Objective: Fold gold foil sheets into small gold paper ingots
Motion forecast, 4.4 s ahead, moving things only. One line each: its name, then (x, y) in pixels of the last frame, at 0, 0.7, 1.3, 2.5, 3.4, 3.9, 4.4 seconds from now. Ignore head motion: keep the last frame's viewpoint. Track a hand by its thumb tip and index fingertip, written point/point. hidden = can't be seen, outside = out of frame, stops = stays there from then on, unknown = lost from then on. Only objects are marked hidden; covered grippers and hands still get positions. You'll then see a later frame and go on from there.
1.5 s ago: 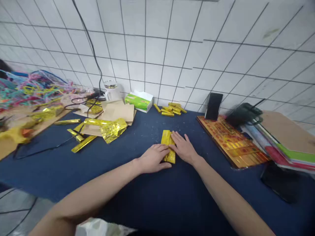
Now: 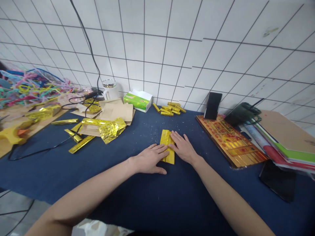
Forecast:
left hand: (167, 175)/(171, 152) (166, 177)/(170, 154) (174, 197)/(172, 160) (177, 203)/(176, 165) (177, 207)/(176, 164) (177, 203)/(175, 164) (176, 207)/(175, 164)

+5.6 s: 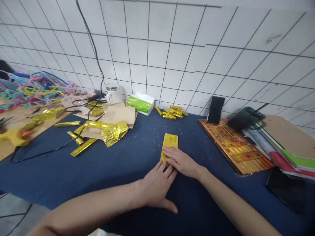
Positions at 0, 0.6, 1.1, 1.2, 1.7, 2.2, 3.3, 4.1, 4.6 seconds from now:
right hand: (167, 160)/(160, 153) (171, 138)/(167, 134) (168, 135)/(171, 137) (169, 135)/(172, 136) (181, 139)/(183, 141) (184, 145)/(184, 148) (174, 160)/(174, 145) (171, 165)/(173, 148) (172, 165)/(173, 148)

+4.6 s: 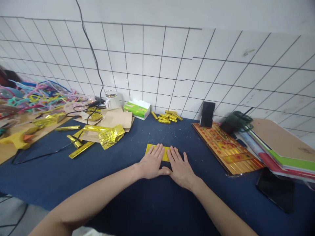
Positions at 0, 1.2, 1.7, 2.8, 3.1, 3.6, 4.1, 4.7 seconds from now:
gold foil sheet: (160, 152) (163, 153) (163, 153) (163, 153) (164, 153) (164, 153) (163, 158) (163, 159)
left hand: (169, 172)/(165, 149) (164, 171)/(161, 149) (162, 169)/(157, 147) (165, 170)/(163, 148) unknown
right hand: (165, 166)/(167, 151) (153, 163)/(158, 147) (164, 166)/(168, 150) (164, 165)/(167, 149) (174, 147)/(173, 145) (172, 149)/(174, 150) (167, 169)/(168, 173) (162, 155)/(158, 150)

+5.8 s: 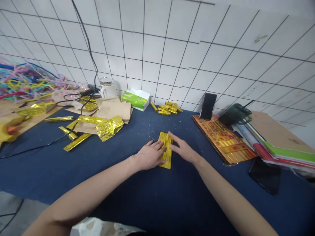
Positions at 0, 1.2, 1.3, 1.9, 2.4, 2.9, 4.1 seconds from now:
left hand: (164, 162)/(167, 149) (161, 170)/(161, 170) (160, 171)/(161, 171) (162, 175)/(163, 167) (153, 157)/(160, 159) (156, 159)/(158, 160) (159, 152)/(158, 153)

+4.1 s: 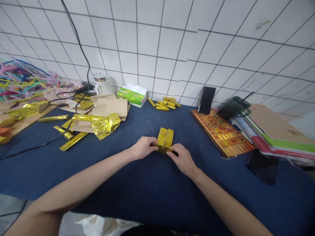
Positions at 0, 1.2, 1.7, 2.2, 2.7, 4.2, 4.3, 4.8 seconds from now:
left hand: (157, 148)/(156, 149) (157, 146)/(157, 144) (155, 148)/(158, 146) (161, 157)/(161, 151) (166, 174)/(164, 152) (161, 161)/(160, 147) (159, 157)/(158, 147) (154, 152)/(159, 146)
right hand: (168, 151)/(167, 153) (169, 150)/(167, 147) (169, 151)/(168, 153) (166, 156)/(168, 155) (167, 157)/(167, 153) (162, 172)/(161, 150) (160, 176)/(159, 152) (157, 183)/(154, 155)

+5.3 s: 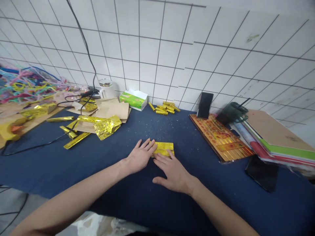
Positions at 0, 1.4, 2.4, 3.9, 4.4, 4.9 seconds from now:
gold foil sheet: (163, 149) (162, 154) (163, 148) (162, 153) (163, 152) (162, 156)
left hand: (147, 156)/(157, 147) (147, 155)/(158, 148) (161, 133)/(160, 143) (160, 136)/(157, 144) (160, 136)/(158, 143) (162, 139)/(160, 142)
right hand: (153, 181)/(152, 161) (155, 142)/(157, 144) (167, 135)/(168, 136) (163, 137)/(162, 140) (165, 135)/(166, 142) (163, 138)/(165, 146)

